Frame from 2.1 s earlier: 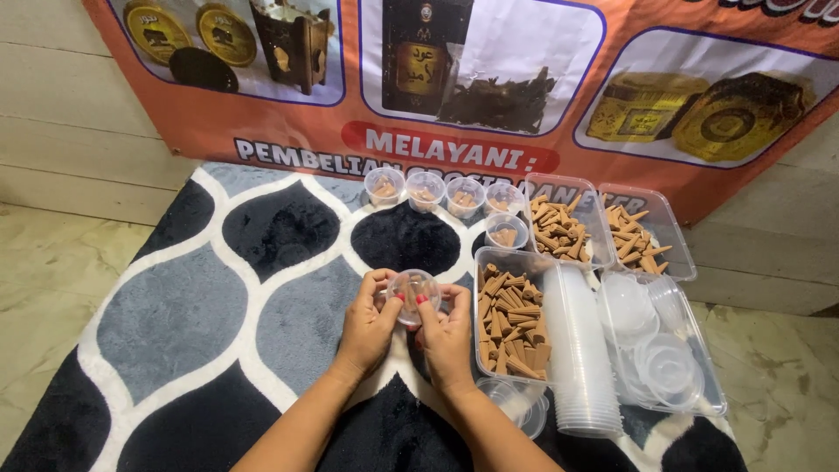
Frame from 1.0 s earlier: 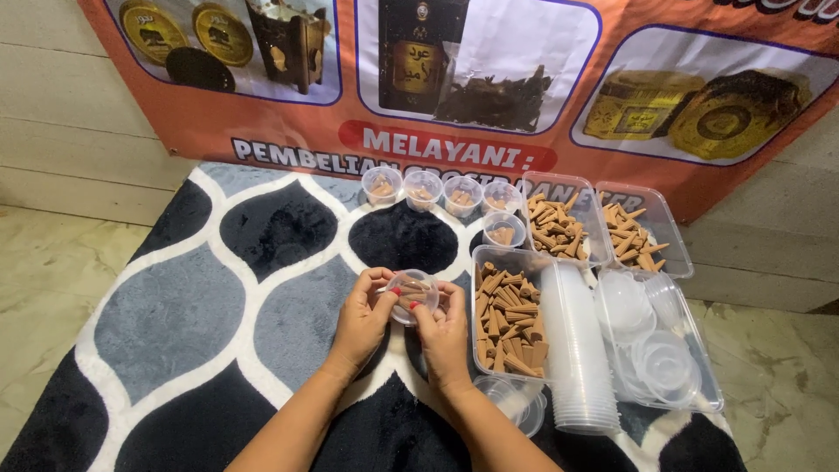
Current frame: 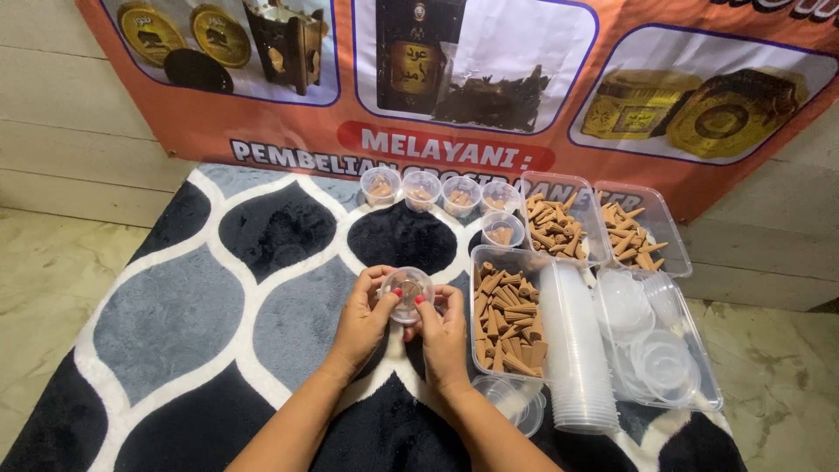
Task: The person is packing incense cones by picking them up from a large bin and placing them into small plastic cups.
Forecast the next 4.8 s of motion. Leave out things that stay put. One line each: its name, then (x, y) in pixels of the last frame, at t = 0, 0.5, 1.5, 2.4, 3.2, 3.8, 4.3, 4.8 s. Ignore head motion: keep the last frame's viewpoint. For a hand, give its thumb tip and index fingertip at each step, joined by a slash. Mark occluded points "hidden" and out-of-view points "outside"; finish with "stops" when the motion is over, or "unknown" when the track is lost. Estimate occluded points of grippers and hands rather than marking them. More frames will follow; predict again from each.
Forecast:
left hand: (397, 295)/(394, 274) (397, 295)/(394, 270) (414, 304)/(395, 275) (405, 288)/(391, 290) (389, 289)/(391, 276) (394, 288)/(396, 270) (394, 281)/(403, 265) (394, 289)/(392, 273)

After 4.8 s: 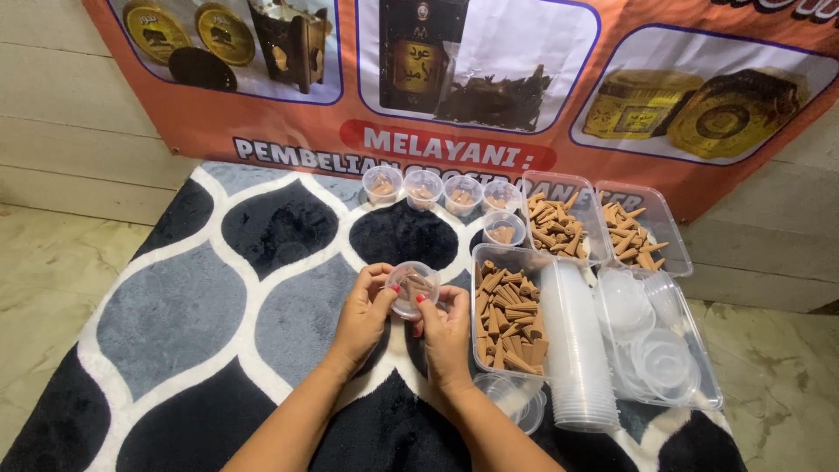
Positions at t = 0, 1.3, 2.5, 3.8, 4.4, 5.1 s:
small clear lidded cup of incense cones: (412, 290) (404, 297) (398, 299) (406, 302) (399, 299) (404, 306)
left hand: (396, 288)/(394, 272) (389, 291)/(400, 276) (411, 296)/(394, 281) (424, 301)/(403, 280) (375, 277)/(390, 276) (387, 286)/(400, 286)
right hand: (420, 298)/(432, 292) (421, 293)/(417, 286) (429, 294)/(414, 273) (432, 287)/(415, 274) (409, 300)/(409, 277) (425, 298)/(413, 286)

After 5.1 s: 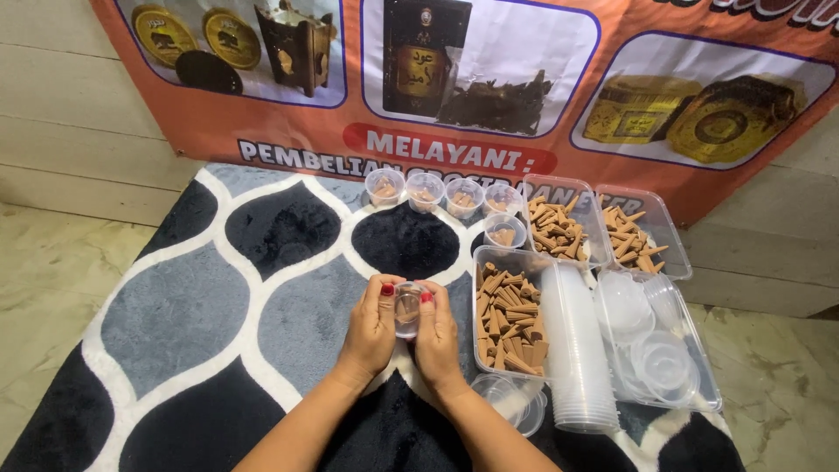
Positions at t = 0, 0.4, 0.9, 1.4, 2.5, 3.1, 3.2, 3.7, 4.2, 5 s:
small clear lidded cup of incense cones: (406, 308) (405, 305) (420, 296) (406, 303) (400, 299) (414, 298) (409, 299) (412, 294) (410, 301) (409, 302)
left hand: (390, 288)/(403, 287) (381, 280)/(390, 286) (409, 316)/(399, 285) (390, 288)/(390, 285) (389, 289)/(400, 278) (396, 305)/(409, 276) (394, 298)/(408, 277) (407, 304)/(395, 278) (398, 288)/(398, 285) (394, 286)/(391, 288)
right hand: (427, 299)/(415, 288) (398, 325)/(407, 290) (423, 295)/(435, 291) (425, 301)/(424, 295) (407, 314)/(419, 285) (430, 297)/(437, 294) (426, 296)/(432, 299) (423, 298)/(432, 285) (401, 309)/(417, 283) (432, 291)/(430, 296)

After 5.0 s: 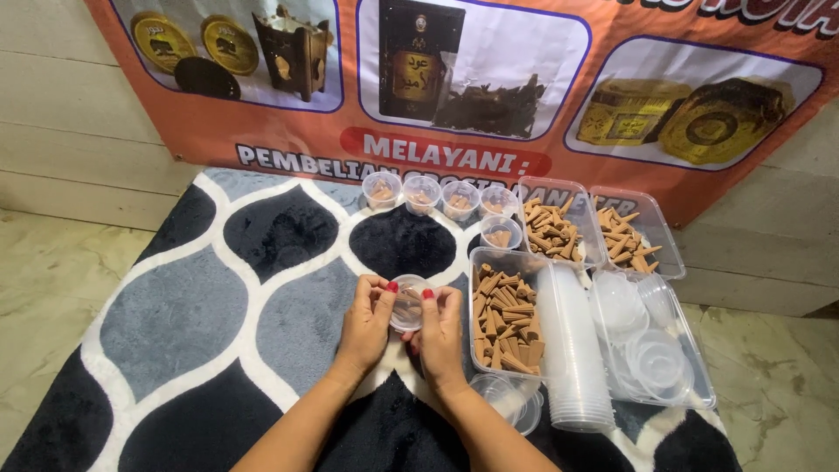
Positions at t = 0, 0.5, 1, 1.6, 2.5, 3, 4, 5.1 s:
small clear lidded cup of incense cones: (408, 303) (409, 304) (416, 303) (402, 304) (407, 314) (401, 308) (391, 281) (332, 191)
left hand: (393, 287)/(390, 289) (386, 283)/(394, 283) (415, 309)/(407, 281) (384, 283)/(385, 285) (418, 306)/(396, 298) (374, 290)/(383, 295) (404, 310)/(375, 266) (331, 217)/(300, 192)
right hand: (431, 292)/(428, 297) (403, 302)/(422, 287) (441, 283)/(422, 281) (392, 309)/(408, 287) (434, 295)/(422, 301) (422, 304)/(413, 291) (423, 292)/(419, 281) (407, 304)/(401, 295)

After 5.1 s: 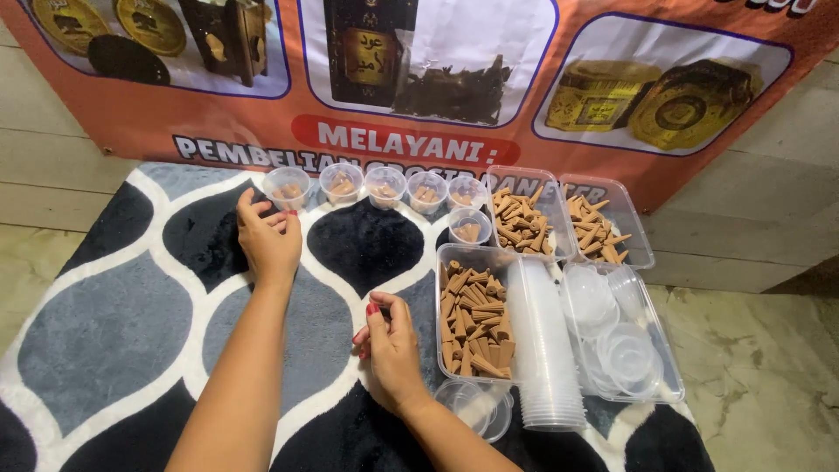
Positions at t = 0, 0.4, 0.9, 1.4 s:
left hand: (287, 216)/(250, 190) (273, 216)/(255, 191) (278, 212)/(272, 189) (308, 205)/(303, 192)

